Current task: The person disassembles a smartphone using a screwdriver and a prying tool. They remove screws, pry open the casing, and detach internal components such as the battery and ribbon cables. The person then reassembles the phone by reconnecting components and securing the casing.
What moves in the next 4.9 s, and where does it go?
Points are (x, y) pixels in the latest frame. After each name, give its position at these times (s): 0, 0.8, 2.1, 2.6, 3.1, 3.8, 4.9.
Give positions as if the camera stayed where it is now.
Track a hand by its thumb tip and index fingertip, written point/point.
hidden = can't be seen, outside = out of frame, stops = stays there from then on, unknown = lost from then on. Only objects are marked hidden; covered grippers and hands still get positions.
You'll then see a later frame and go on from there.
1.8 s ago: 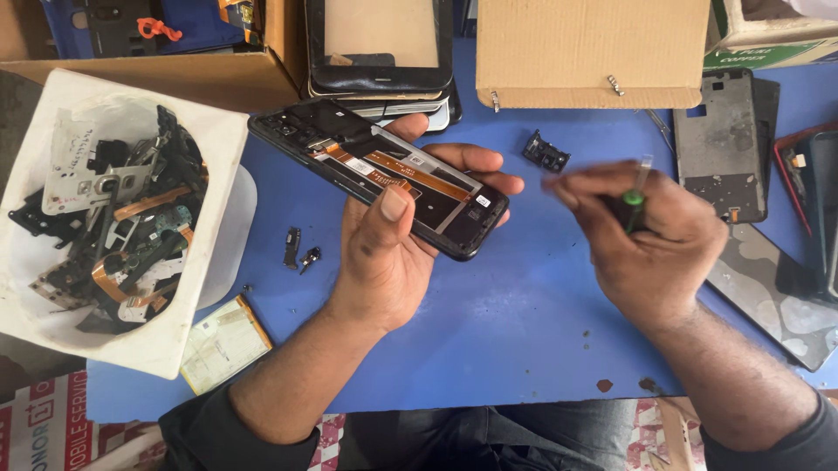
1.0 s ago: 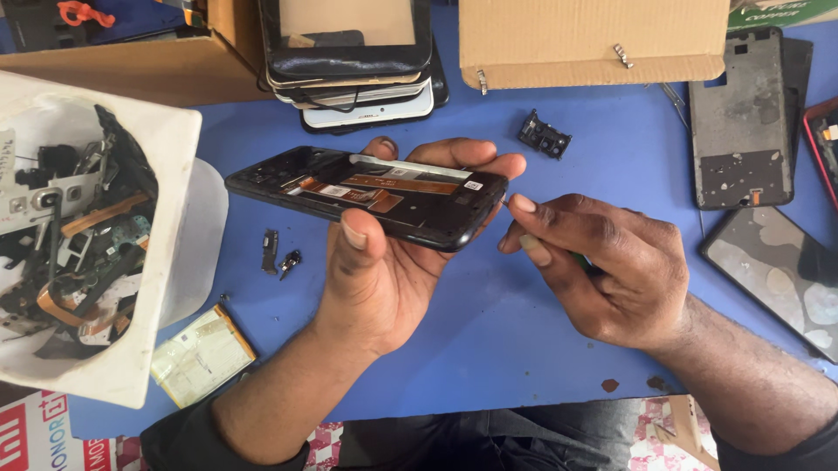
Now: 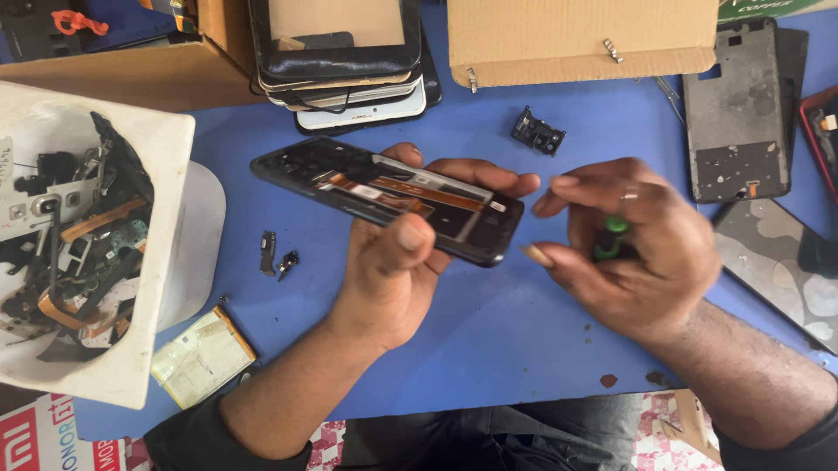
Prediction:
opened black smartphone frame: (386, 196) (395, 176) (413, 177) (403, 151) (433, 161) (441, 173) (443, 171)
green and black screwdriver: (613, 232) (573, 260) (568, 247) (566, 241) (592, 228) (589, 225) (597, 211)
left hand: (414, 231)/(427, 169) (478, 213)/(411, 158) (438, 182)/(437, 170) (408, 183)/(437, 166) (449, 208)/(421, 170) (449, 213)/(452, 214) (457, 188)/(508, 225)
right hand: (532, 235)/(565, 177) (525, 254)/(521, 228) (516, 256)/(512, 212) (515, 261)/(523, 214) (555, 269)/(550, 203) (566, 279)/(545, 189) (562, 245)/(547, 186)

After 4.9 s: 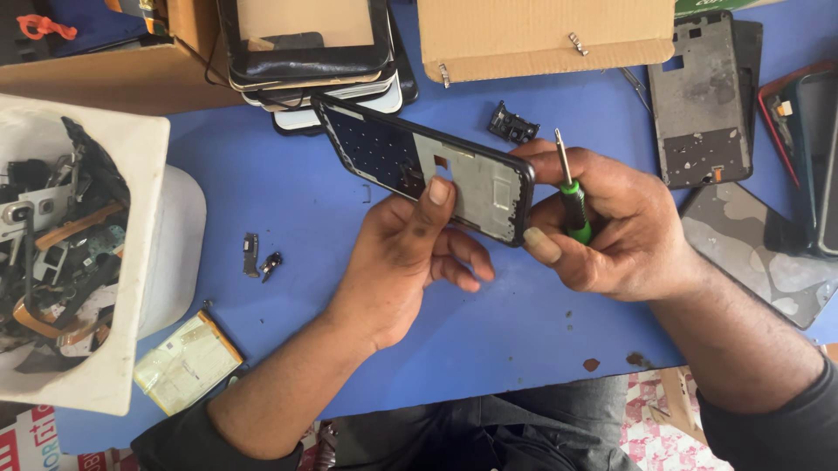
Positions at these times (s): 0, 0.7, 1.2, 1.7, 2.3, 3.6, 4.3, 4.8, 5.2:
opened black smartphone frame: (422, 165) (420, 162) (426, 196) (404, 224) (411, 223) (394, 216) (399, 214) (379, 207) (362, 203)
green and black screwdriver: (572, 199) (563, 161) (562, 183) (544, 244) (561, 256) hidden hidden hidden hidden
left hand: (435, 180)/(487, 216) (502, 246)/(431, 180) (510, 252)/(470, 152) (474, 236)/(391, 215) (461, 212)/(448, 189) (462, 204)/(452, 185) (476, 204)/(464, 206) (467, 195)/(459, 188) (435, 183)/(433, 170)
right hand: (541, 234)/(523, 176) (540, 198)/(511, 147) (555, 208)/(509, 144) (517, 245)/(506, 213) (511, 240)/(494, 213) (538, 237)/(508, 218) (561, 233)/(518, 220) (551, 225)/(503, 210) (503, 215)/(471, 186)

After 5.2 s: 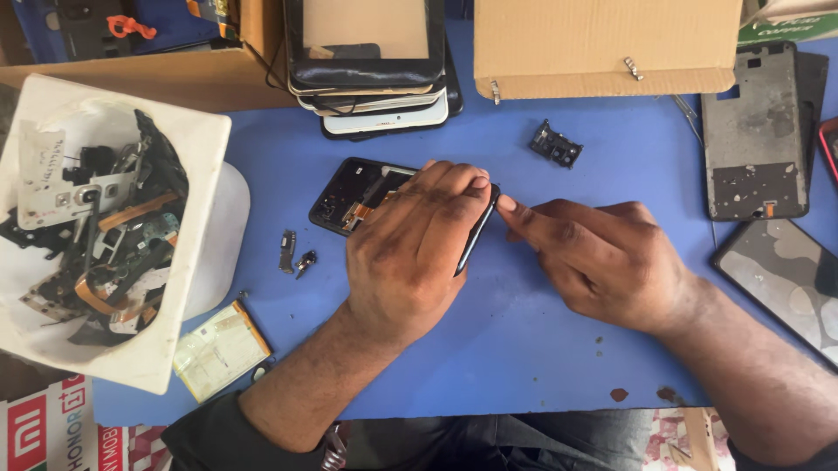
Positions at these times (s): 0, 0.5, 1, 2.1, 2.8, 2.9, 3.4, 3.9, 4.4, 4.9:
opened black smartphone frame: (403, 213) (415, 220) (421, 220) (423, 221) (422, 224) (423, 226) (442, 234) (370, 231) (433, 181) (463, 214)
green and black screwdriver: hidden hidden hidden hidden hidden hidden hidden (607, 223) (612, 149) (690, 189)
left hand: (476, 199)/(476, 187) (485, 200)/(478, 195) (491, 210)/(486, 198) (493, 212)/(488, 196) (495, 217)/(489, 204) (500, 226)/(494, 209) (505, 222)/(486, 225) (400, 218)/(369, 181) (331, 138)/(372, 97) (410, 159)/(442, 94)
right hand: (541, 236)/(513, 205) (542, 235)/(518, 213) (543, 240)/(523, 222) (541, 230)/(525, 214) (539, 239)/(528, 225) (546, 237)/(522, 222) (560, 229)/(566, 205) (645, 209)/(611, 174) (621, 174)/(652, 49) (639, 155)/(639, 135)

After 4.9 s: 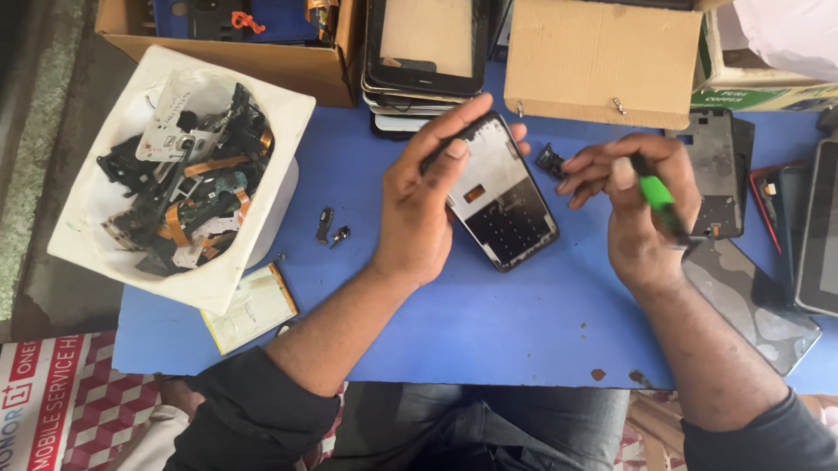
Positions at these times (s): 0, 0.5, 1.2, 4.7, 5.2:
opened black smartphone frame: (491, 192) (487, 190) (534, 171) (558, 212) (551, 218)
green and black screwdriver: (655, 194) (586, 239) (665, 200) hidden hidden
left hand: (458, 144)/(485, 102) (446, 135)/(445, 112) (482, 157)/(469, 117) (557, 255)/(561, 165) (562, 254)/(548, 177)
right hand: (620, 166)/(619, 154) (533, 239)/(538, 227) (620, 152)/(606, 164) unknown

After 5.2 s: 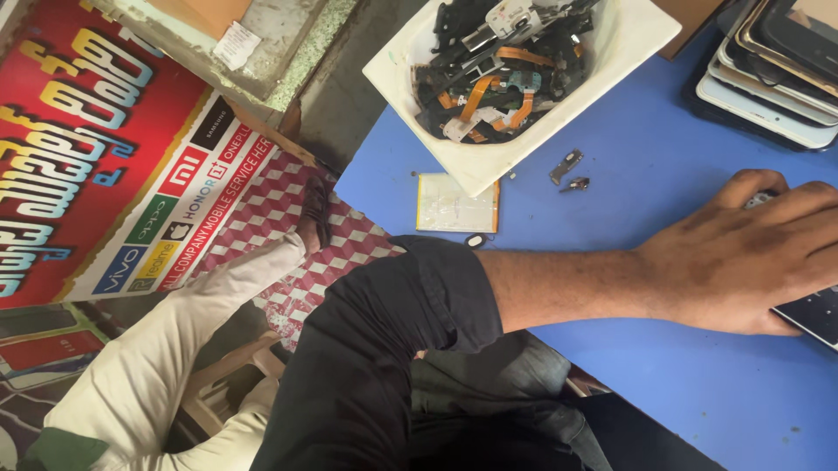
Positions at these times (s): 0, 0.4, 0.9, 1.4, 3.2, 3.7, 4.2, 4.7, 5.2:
opened black smartphone frame: (814, 301) outside outside (816, 178) hidden (818, 173) (814, 176) (819, 175) (806, 170)
green and black screwdriver: hidden hidden outside outside hidden hidden outside outside (826, 389)
left hand: (795, 345)/outside outside (764, 128)/outside (755, 119)/outside unknown

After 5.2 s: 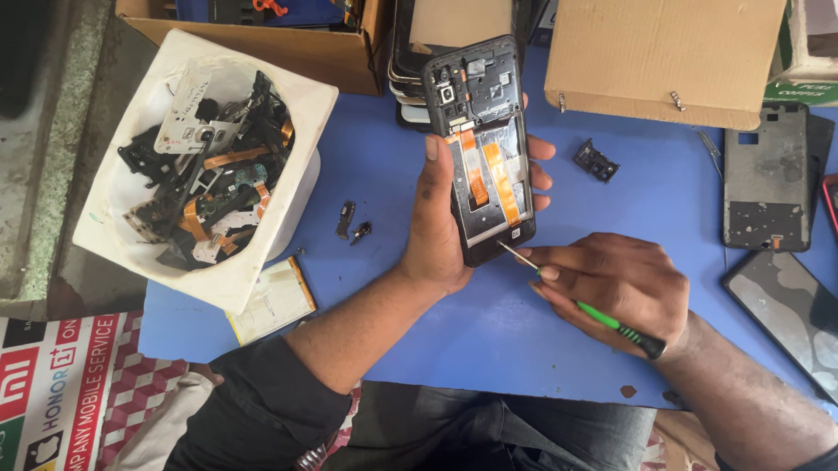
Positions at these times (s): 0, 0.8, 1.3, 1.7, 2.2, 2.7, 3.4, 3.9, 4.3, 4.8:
opened black smartphone frame: (482, 150) (477, 154) (533, 166) (548, 171) (560, 183) (551, 190) (578, 191) (548, 195) (545, 189) (556, 190)
green and black screwdriver: (588, 307) (597, 310) (642, 245) (638, 227) (631, 232) (624, 218) (603, 239) (602, 227) (606, 210) (600, 235)
left hand: (425, 138)/(515, 112) (425, 150)/(508, 112) (480, 210)/(558, 172) (508, 229)/(569, 186) (518, 244)/(573, 200) (524, 205)/(576, 195) (564, 237)/(587, 179) (533, 199)/(576, 184) (518, 176)/(578, 186) (528, 205)/(576, 188)
right hand: (538, 283)/(557, 275) (542, 282)/(559, 269) (603, 254)/(624, 203) (597, 244)/(637, 198) (593, 252)/(623, 217) (580, 229)/(629, 173) (554, 248)/(588, 226) (554, 238)/(587, 219) (567, 224)/(580, 212) (554, 248)/(567, 236)

